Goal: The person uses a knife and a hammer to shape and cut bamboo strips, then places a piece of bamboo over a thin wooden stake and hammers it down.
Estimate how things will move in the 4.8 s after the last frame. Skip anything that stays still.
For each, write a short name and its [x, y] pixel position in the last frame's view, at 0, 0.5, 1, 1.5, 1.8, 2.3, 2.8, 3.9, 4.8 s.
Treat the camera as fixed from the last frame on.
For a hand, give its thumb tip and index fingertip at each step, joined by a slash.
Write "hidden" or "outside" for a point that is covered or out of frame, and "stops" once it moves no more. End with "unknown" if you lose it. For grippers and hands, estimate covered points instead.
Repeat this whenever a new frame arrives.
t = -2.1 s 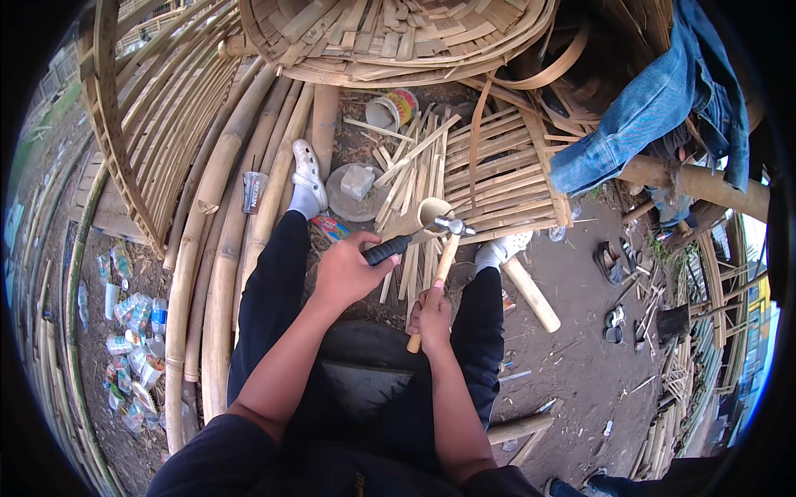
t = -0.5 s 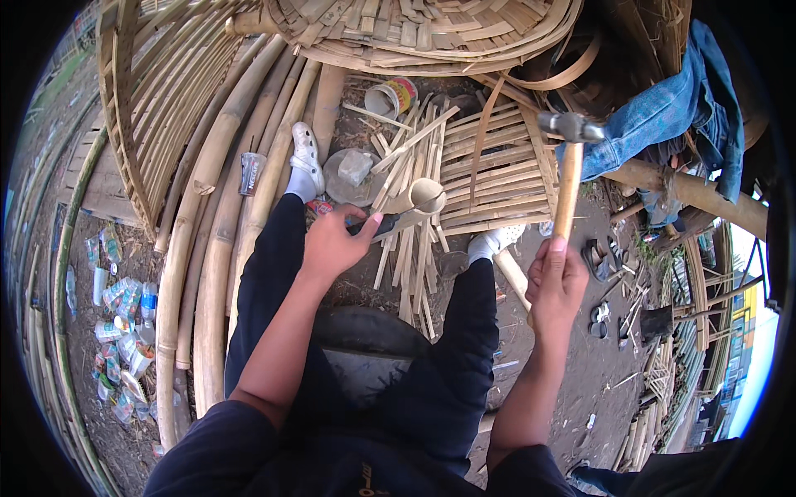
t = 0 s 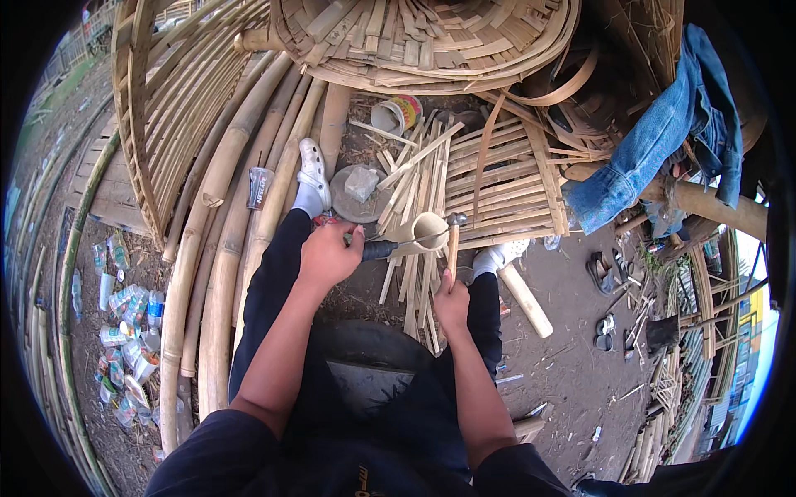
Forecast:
ball-peen hammer with wooden handle: [453, 255] [596, 296] [536, 243] [460, 271] [465, 271] [465, 267] [440, 263] [508, 229] [567, 190]
knife with black handle: [398, 247] [396, 235] [390, 233] [384, 220] [393, 228] [389, 225] [386, 217] [382, 222] [347, 204]
short hollow bamboo tube: [417, 237] [415, 226] [407, 228] [401, 222] [410, 229] [408, 228] [408, 217] [398, 213] [371, 200]
left hand: [358, 228]/[353, 235] [358, 225]/[353, 231] [349, 223]/[345, 227] [338, 212]/[332, 218] [350, 218]/[343, 224] [348, 217]/[342, 223] [342, 211]/[336, 220] [328, 227]/[333, 236] [304, 207]/[302, 230]
right hand: [448, 269]/[444, 288] [553, 271]/[530, 273] [525, 263]/[500, 276] [447, 276]/[431, 287] [455, 275]/[441, 287] [464, 277]/[448, 294] [441, 273]/[434, 288] [501, 261]/[481, 280] [540, 217]/[518, 232]

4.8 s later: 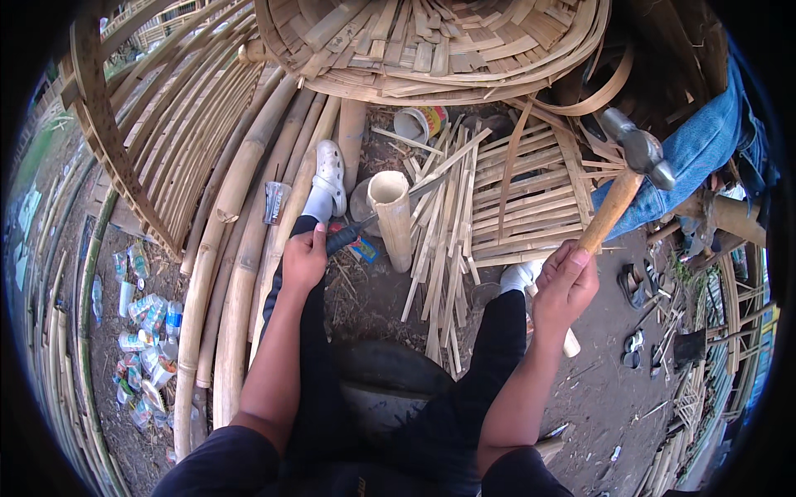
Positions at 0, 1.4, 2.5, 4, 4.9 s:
ball-peen hammer with wooden handle: [606, 217] [566, 239] [488, 272] [441, 304] [485, 298]
knife with black handle: [367, 224] [404, 264] [399, 267] [365, 242] [405, 253]
short hollow bamboo tube: [393, 220] [422, 260] [420, 258] [391, 238] [423, 253]
left hand: [320, 227]/[320, 251] [352, 255]/[337, 269] [346, 261]/[341, 273] [325, 243]/[316, 262] [361, 241]/[349, 250]
right hand: [575, 250]/[550, 264] [542, 273]/[527, 291] [483, 298]/[480, 318] [445, 317]/[452, 337] [482, 312]/[478, 336]

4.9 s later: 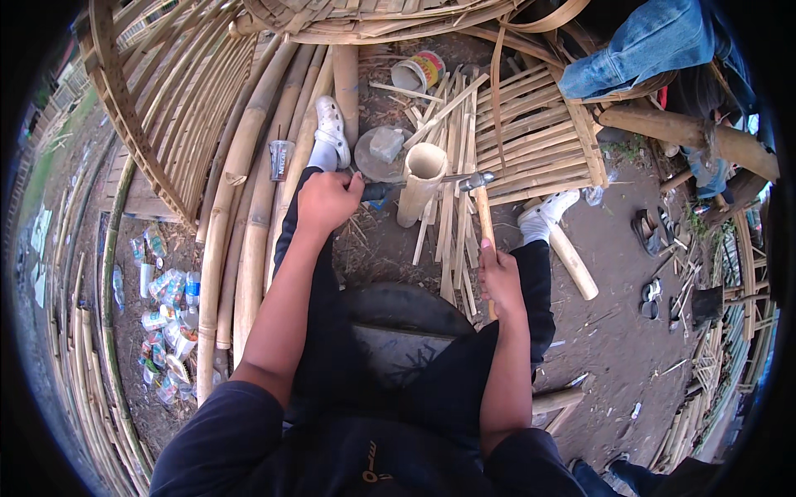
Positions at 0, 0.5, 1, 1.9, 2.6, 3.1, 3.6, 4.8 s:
ball-peen hammer with wooden handle: [486, 226] [487, 226] [484, 217] [594, 54] [499, 158] [452, 202] [484, 195] [541, 171]
knife with black handle: [402, 185] [392, 181] [393, 181] [398, 169] [399, 165] [402, 174] [400, 168] [367, 164]
short hollow bamboo tube: [419, 184] [416, 178] [418, 175] [418, 173] [419, 173] [424, 177] [421, 173] [395, 165]
left hand: [358, 176]/[348, 188] [350, 174]/[342, 189] [349, 177]/[343, 189] [370, 197]/[357, 179] [361, 176]/[354, 166] [371, 180]/[359, 168] [373, 180]/[359, 168] [339, 178]/[328, 171]
right hand: [484, 241]/[483, 267] [485, 237]/[482, 262] [482, 231]/[478, 256] [580, 92]/[565, 133] [493, 182]/[484, 203] [452, 215]/[451, 231] [477, 211]/[471, 216] [525, 193]/[510, 207]

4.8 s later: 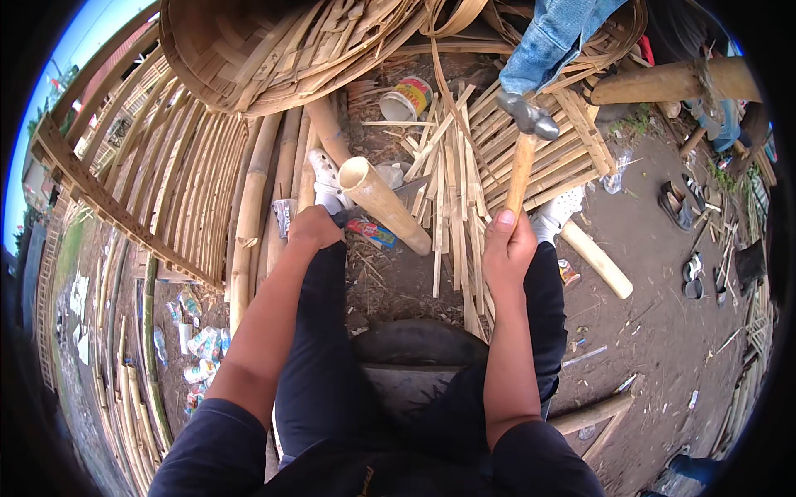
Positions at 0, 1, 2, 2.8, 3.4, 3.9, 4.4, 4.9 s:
ball-peen hammer with wooden handle: [519, 180] [580, 222] [531, 204] [430, 204] [440, 206] [430, 243] [452, 235] [463, 225]
knife with black handle: [357, 210] [371, 224] [351, 227] [332, 239] [335, 234] [341, 246] [349, 252] [368, 245]
short hollow bamboo tube: [384, 205] [392, 215] [373, 229] [357, 234] [362, 232] [372, 238] [379, 237] [397, 230]
left hand: [331, 230]/[322, 225] [339, 244]/[333, 233] [316, 241]/[309, 230] [301, 252]/[295, 243] [307, 249]/[301, 241] [330, 274]/[320, 269] [352, 267]/[340, 273] [361, 270]/[354, 263]
right hand: [503, 211]/[495, 228] [565, 241]/[524, 235] [520, 229]/[491, 244] [430, 233]/[432, 257] [432, 240]/[430, 260] [430, 254]/[431, 282] [450, 244]/[449, 269] [466, 237]/[462, 264]

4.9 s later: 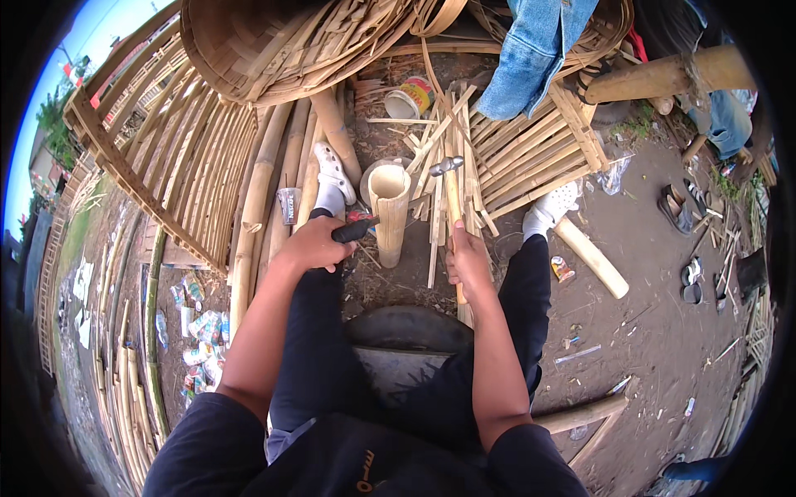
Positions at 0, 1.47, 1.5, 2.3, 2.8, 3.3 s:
ball-peen hammer with wooden handle: [454, 211] [393, 307] [396, 297] [421, 197] [433, 222] [414, 240]
short hollow bamboo tube: [391, 214] [376, 207] [377, 208] [368, 208] [371, 204] [383, 198]
left hand: [355, 250]/[350, 244] [343, 228]/[331, 214] [342, 229]/[331, 214] [337, 220]/[331, 207] [346, 223]/[341, 211] [355, 225]/[348, 211]
right hand: [456, 222]/[452, 249] [409, 318]/[429, 329] [409, 311]/[431, 322] [434, 237]/[447, 255] [438, 258]/[453, 268] [424, 271]/[436, 291]

